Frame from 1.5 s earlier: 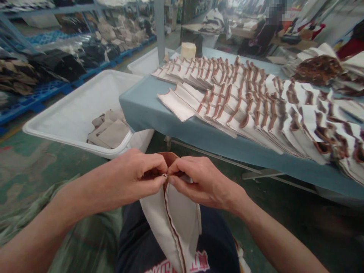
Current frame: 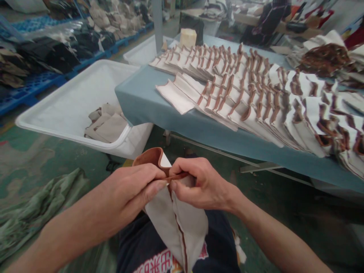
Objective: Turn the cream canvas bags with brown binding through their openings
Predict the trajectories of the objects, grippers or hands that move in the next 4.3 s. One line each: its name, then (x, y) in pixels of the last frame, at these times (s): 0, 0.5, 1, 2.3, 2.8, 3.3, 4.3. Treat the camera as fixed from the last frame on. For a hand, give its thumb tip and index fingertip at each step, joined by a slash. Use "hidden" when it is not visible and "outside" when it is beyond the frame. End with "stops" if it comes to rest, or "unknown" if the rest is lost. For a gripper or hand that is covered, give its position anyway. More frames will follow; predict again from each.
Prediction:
cream canvas bag with brown binding: (175, 211) (177, 212) (174, 210) (182, 212) (162, 199) (187, 197) (178, 199)
left hand: (161, 182)/(164, 191) (172, 197)/(153, 207) (170, 178)/(152, 199) (182, 191)/(158, 208) (122, 172)/(126, 178) (175, 175)/(176, 179) (166, 174)/(164, 188)
right hand: (175, 183)/(178, 186) (171, 196)/(181, 197) (169, 188)/(180, 193) (177, 193)/(181, 184) (189, 169)/(190, 172) (185, 172)/(189, 175) (172, 176)/(178, 176)

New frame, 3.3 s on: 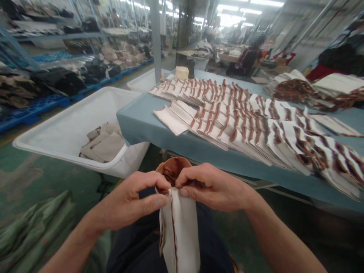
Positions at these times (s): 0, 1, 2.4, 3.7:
cream canvas bag with brown binding: (179, 220) (170, 222) (166, 227) (161, 229)
left hand: (168, 197)/(169, 202) (159, 196)/(157, 211) (163, 202)/(149, 212) (152, 204)/(147, 219)
right hand: (177, 195)/(181, 198) (165, 199)/(171, 199) (157, 196)/(169, 199) (153, 215)/(169, 208)

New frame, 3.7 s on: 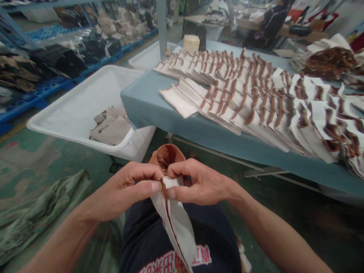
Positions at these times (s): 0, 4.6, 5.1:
cream canvas bag with brown binding: (173, 209) hidden (197, 184)
white fabric strip: hidden (275, 60) (202, 172)
right hand: (165, 196)/(181, 189) (273, 59)/(265, 60) (211, 184)/(202, 182)

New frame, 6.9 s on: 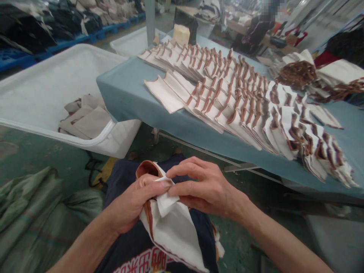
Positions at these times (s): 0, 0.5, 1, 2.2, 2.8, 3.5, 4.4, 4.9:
cream canvas bag with brown binding: (173, 224) (176, 215) (175, 219) (171, 219) (153, 184) (161, 199) (144, 195) (143, 193)
white fabric strip: (166, 197) (171, 185) (170, 189) (177, 181) (167, 165) (163, 170) (159, 191) (166, 186)
left hand: (175, 186)/(170, 204) (173, 190)/(171, 204) (171, 201)/(155, 216) (161, 206)/(157, 206) (169, 168)/(159, 165) (165, 176)/(162, 184) (128, 194)/(131, 213) (140, 197)/(146, 200)
right hand: (173, 197)/(170, 197) (177, 177)/(177, 180) (172, 165)/(178, 174) (179, 158)/(191, 165) (172, 162)/(173, 171) (172, 165)/(167, 168) (153, 191)/(155, 197) (159, 178)/(161, 188)

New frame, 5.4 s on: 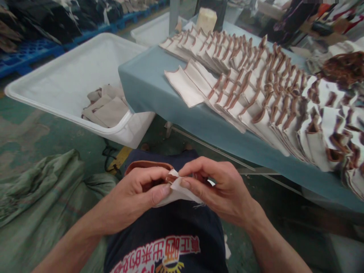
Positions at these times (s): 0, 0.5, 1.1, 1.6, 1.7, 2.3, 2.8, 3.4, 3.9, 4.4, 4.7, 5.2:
cream canvas bag with brown binding: (168, 188) (171, 190) (170, 190) (166, 190) (167, 190) (168, 187) (170, 189) (173, 196) (184, 210) (183, 209) (182, 206) (186, 204)
white fabric strip: (181, 187) (183, 189) (176, 185) (175, 183) (176, 184) (174, 183) (183, 194) (186, 198) (189, 222) (187, 216) (187, 215) (189, 222)
left hand: (174, 187)/(179, 196) (174, 186)/(181, 200) (171, 184)/(176, 195) (168, 182)/(174, 194) (169, 181)/(175, 193) (166, 182)/(167, 191) (163, 185)/(166, 200) (172, 189)/(172, 202) (169, 199)/(170, 217) (168, 195)/(175, 205) (167, 194)/(173, 197) (167, 201)/(188, 204)
right hand: (177, 179)/(176, 183) (176, 178)/(181, 181) (168, 176)/(176, 179) (172, 173)/(176, 179) (172, 173)/(176, 179) (169, 174)/(175, 177) (164, 188)/(179, 182) (178, 167)/(185, 179) (168, 206)/(185, 193) (173, 198)/(189, 194) (178, 195)/(192, 197) (180, 209)/(192, 202)

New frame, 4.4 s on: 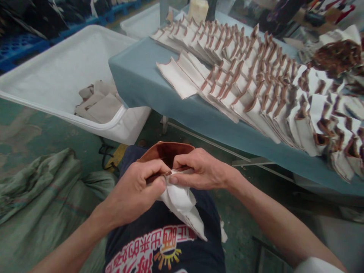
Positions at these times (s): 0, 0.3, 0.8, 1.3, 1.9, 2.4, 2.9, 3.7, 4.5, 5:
cream canvas bag with brown binding: (176, 191) (176, 189) (179, 186) (177, 187) (175, 182) (176, 186) (175, 187) (175, 188) (177, 197) (163, 173)
white fabric strip: (181, 197) (180, 196) (182, 202) (185, 203) (182, 199) (182, 202) (185, 205) (178, 210) (175, 194) (173, 184)
left hand: (162, 179)/(169, 189) (161, 178)/(167, 181) (161, 185)/(180, 186) (142, 148)/(155, 150) (140, 161)/(150, 166) (176, 174)/(161, 189) (167, 190)/(161, 199) (167, 187)/(161, 199) unknown
right hand: (167, 182)/(183, 178) (171, 179)/(185, 180) (173, 190)/(185, 184) (186, 186)/(187, 188) (185, 180)/(185, 186) (177, 181)/(181, 186) (177, 188)/(177, 191) (185, 192)/(189, 196) (200, 219)/(197, 210) (186, 157)/(174, 163)

